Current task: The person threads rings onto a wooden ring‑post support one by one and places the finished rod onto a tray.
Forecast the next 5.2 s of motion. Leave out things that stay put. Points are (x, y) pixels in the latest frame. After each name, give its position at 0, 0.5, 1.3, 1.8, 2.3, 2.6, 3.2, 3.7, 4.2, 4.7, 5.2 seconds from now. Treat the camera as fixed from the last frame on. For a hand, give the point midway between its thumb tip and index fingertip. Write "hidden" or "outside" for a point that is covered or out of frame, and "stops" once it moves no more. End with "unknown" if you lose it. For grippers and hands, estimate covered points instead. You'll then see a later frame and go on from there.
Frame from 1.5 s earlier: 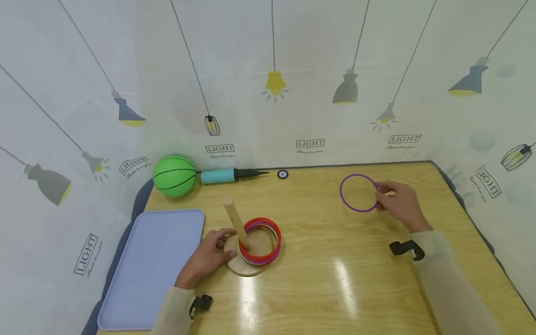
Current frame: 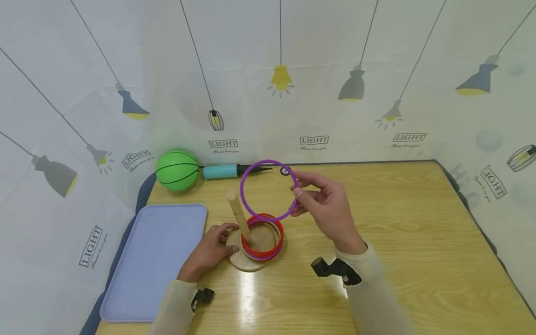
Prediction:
purple plastic ring: (271, 191) (247, 208) (259, 227) (263, 233) stops
left hand: (241, 233) (241, 233) (240, 232) (241, 233) (241, 232) (241, 233) (238, 235) (212, 227) (171, 229) (140, 232) (142, 234)
right hand: (292, 183) (270, 195) (275, 213) (277, 219) (281, 222) (284, 221) (282, 218) (265, 218) (249, 220) (243, 222) (242, 222)

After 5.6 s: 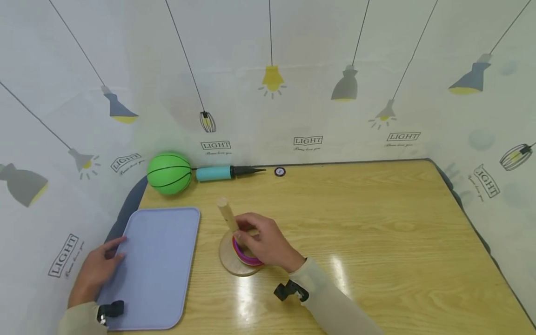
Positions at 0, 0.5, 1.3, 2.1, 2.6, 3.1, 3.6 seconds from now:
purple plastic ring: (254, 242) (253, 242) (258, 245) (251, 236) (241, 231) (244, 234) (243, 240)
wooden post with round base and stacked rings: (240, 243) (240, 242) (248, 246) (241, 235) (231, 230) (234, 234) (232, 240)
light blue plastic tray: (150, 267) (150, 267) (168, 265) (206, 255) (226, 254) (240, 253) (244, 252)
left hand: (131, 241) (127, 242) (143, 246) (179, 236) (198, 231) (210, 233) (213, 234)
right hand: (234, 226) (234, 225) (242, 226) (238, 216) (226, 210) (228, 214) (226, 221)

